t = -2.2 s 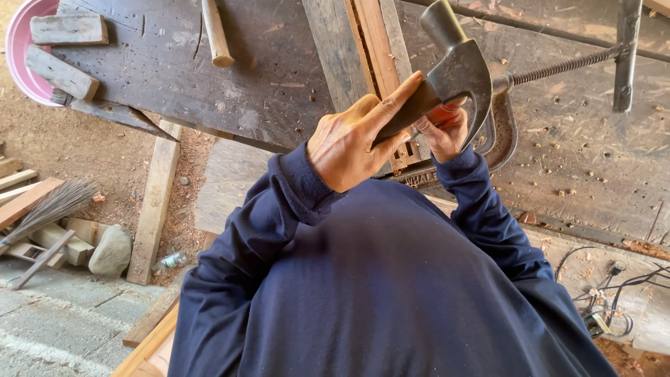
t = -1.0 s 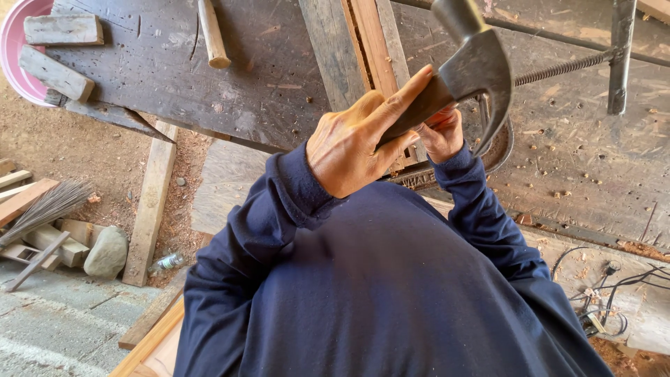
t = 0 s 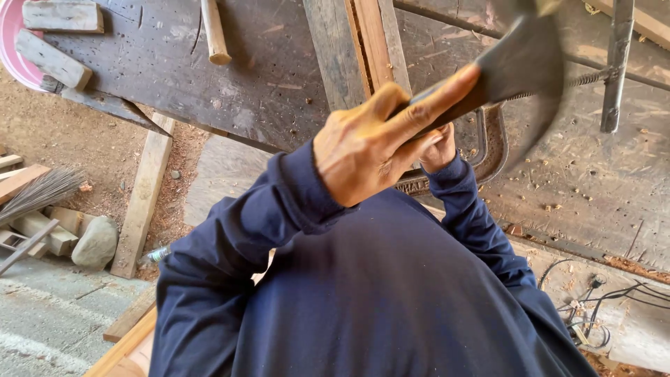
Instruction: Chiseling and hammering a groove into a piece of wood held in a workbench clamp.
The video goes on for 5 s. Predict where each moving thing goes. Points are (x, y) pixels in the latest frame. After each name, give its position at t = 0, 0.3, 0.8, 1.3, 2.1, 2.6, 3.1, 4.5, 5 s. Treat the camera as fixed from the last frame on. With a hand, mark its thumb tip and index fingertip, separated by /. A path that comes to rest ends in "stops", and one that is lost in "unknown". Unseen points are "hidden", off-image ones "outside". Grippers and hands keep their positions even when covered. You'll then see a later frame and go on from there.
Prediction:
steel claw hammer with dark handle: (482, 82) (441, 116) (434, 110) (486, 104) (460, 107) (489, 80) (450, 100) (342, 89) (342, 124)
chisel with reddish-brown wooden handle: hidden hidden (435, 131) hidden hidden hidden hidden (449, 134) (459, 152)
left hand: (425, 142)/(454, 83) (405, 157)/(435, 103) (404, 147)/(428, 98) (434, 152)/(461, 96) (422, 145)/(451, 96) (433, 142)/(460, 85) (409, 140)/(443, 84) (351, 123)/(337, 80) (341, 155)/(335, 119)
right hand: (430, 118)/(417, 102) (410, 140)/(424, 107) (409, 136)/(410, 119) (420, 129)/(420, 107) (421, 120)/(424, 104) (429, 113)/(423, 100) (410, 110)/(419, 100) (425, 123)/(434, 125) (452, 140)/(457, 141)

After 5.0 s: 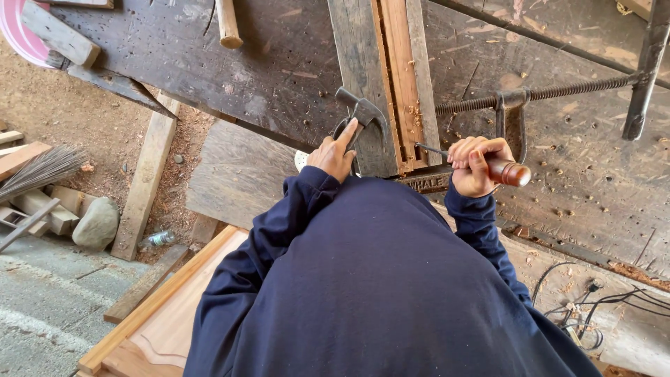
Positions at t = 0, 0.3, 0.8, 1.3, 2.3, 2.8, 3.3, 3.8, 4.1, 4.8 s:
steel claw hammer with dark handle: (359, 123) (363, 120) (362, 124) (362, 124) (362, 124) (361, 124) (402, 66) (461, 102) (565, 52) (391, 76)
chisel with reddish-brown wooden handle: (479, 163) (481, 163) (478, 148) (475, 142) (467, 126) (459, 113) (448, 113) (445, 118) (443, 111) (440, 91)
left hand: (355, 154)/(352, 117) (356, 155)/(355, 118) (356, 155)/(356, 120) (357, 156)/(355, 119) (357, 155)/(355, 118) (356, 155)/(354, 119) (386, 115)/(378, 57) (427, 141)/(457, 85) (458, 143)/(510, 69) (386, 121)/(383, 70)
right hand: (474, 150)/(479, 152) (475, 150)/(478, 152) (471, 132)/(475, 133) (467, 124)/(474, 125) (453, 107)/(462, 111) (439, 95)/(449, 104) (424, 97)/(434, 102) (462, 105)/(449, 91) (468, 96)/(441, 92) (420, 75)/(426, 74)

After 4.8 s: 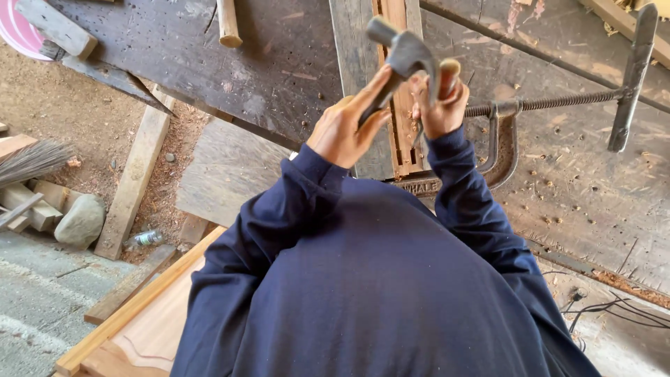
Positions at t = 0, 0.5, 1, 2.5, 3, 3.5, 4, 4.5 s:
steel claw hammer with dark handle: (394, 75) (346, 116) (347, 119) (350, 118) (350, 118) (350, 118) (349, 108) (494, 59)
chisel with reddish-brown wooden handle: (439, 94) (431, 70) (468, 140) (469, 121) (467, 120) (462, 117) (449, 111) hidden
left hand: (387, 119)/(386, 69) (347, 142)/(340, 108) (348, 145)/(341, 113) (349, 146)/(343, 112) unknown
right hand: (419, 78)/(426, 77) (415, 42)/(423, 51) (452, 118)/(458, 122) (456, 101)/(465, 105) (452, 100)/(462, 106) (446, 96)/(456, 102) (427, 93)/(437, 102) (437, 98)/(438, 90)

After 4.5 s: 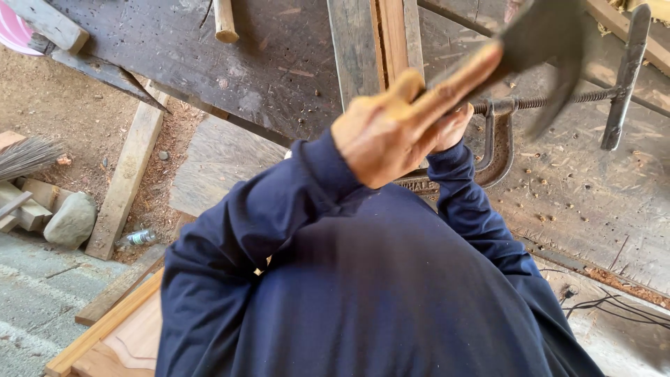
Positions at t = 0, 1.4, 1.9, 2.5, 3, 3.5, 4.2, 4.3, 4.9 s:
steel claw hammer with dark handle: (500, 58) (473, 89) (379, 77) (350, 109) stops
chisel with reddish-brown wooden handle: hidden hidden (435, 103) (434, 96) (422, 68) (469, 133) (474, 124) (473, 122) (469, 116)
left hand: (443, 124)/(465, 63) (445, 129)/(471, 74) (377, 114)/(370, 68) (353, 134)/(345, 103) stops
right hand: (438, 96)/(438, 88) (465, 92)/(442, 90) (413, 92)/(423, 93) (413, 81)/(422, 85) (401, 41)/(409, 51) (452, 112)/(456, 119) (466, 100)/(474, 105) (465, 98)/(474, 104) (458, 93)/(468, 100)

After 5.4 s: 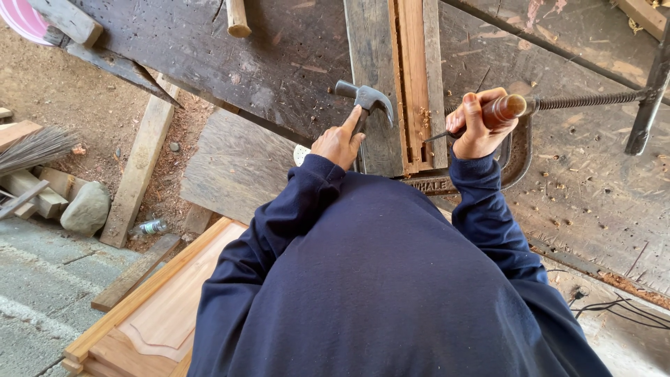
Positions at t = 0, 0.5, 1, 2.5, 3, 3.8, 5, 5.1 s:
steel claw hammer with dark handle: (362, 109) (362, 109) (361, 109) (357, 111) (496, 40) (487, 86) (364, 91) (360, 104)
chisel with reddish-brown wooden handle: (482, 118) (482, 118) (489, 112) (458, 87) (461, 95) hidden (448, 94) (450, 86)
left hand: (363, 135)/(354, 104) (362, 135)/(355, 104) (362, 135)/(354, 104) (360, 138)/(343, 105) (456, 108)/(467, 15) (454, 134)/(475, 77) (373, 118)/(360, 77) (366, 126)/(354, 92)
right hand: (469, 94)/(478, 104) (470, 94)/(480, 104) (480, 86)/(487, 96) (439, 67)/(445, 75) (450, 84)/(452, 80) (476, 91)/(453, 85) (429, 77)/(437, 83) (432, 65)/(439, 72)

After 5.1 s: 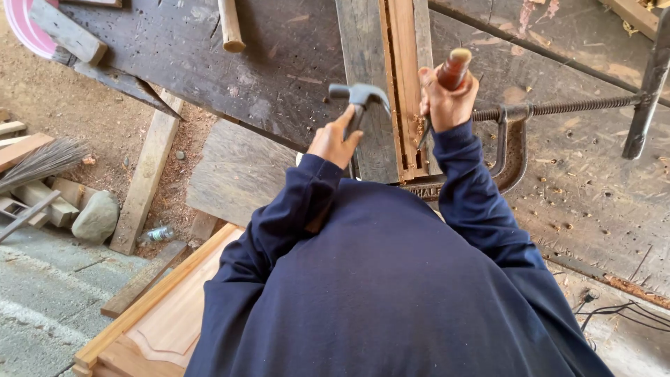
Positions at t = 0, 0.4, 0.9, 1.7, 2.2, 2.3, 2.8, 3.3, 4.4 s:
steel claw hammer with dark handle: (356, 109) (358, 110) (360, 110) (360, 109) (360, 109) (359, 109) (362, 101) (486, 109) (423, 83)
chisel with reddish-brown wooden handle: (444, 89) (436, 70) (485, 121) (471, 119) (467, 117) (468, 116) (460, 117) hidden (446, 114)
left hand: (362, 131)/(350, 98) (361, 141)/(352, 108) (362, 138)/(354, 106) (362, 138)/(353, 105) (362, 137)/(353, 105) (362, 138)/(353, 106) (364, 129)/(355, 90) (462, 159)/(490, 98) (415, 135)/(415, 77)
right hand: (425, 69)/(432, 75) (420, 43)/(427, 50) (460, 100)/(469, 109) (454, 94)/(464, 104) (447, 95)/(457, 105) (448, 95)/(457, 105) (443, 95)/(451, 105) (447, 101)/(466, 94) (430, 108)/(439, 102)

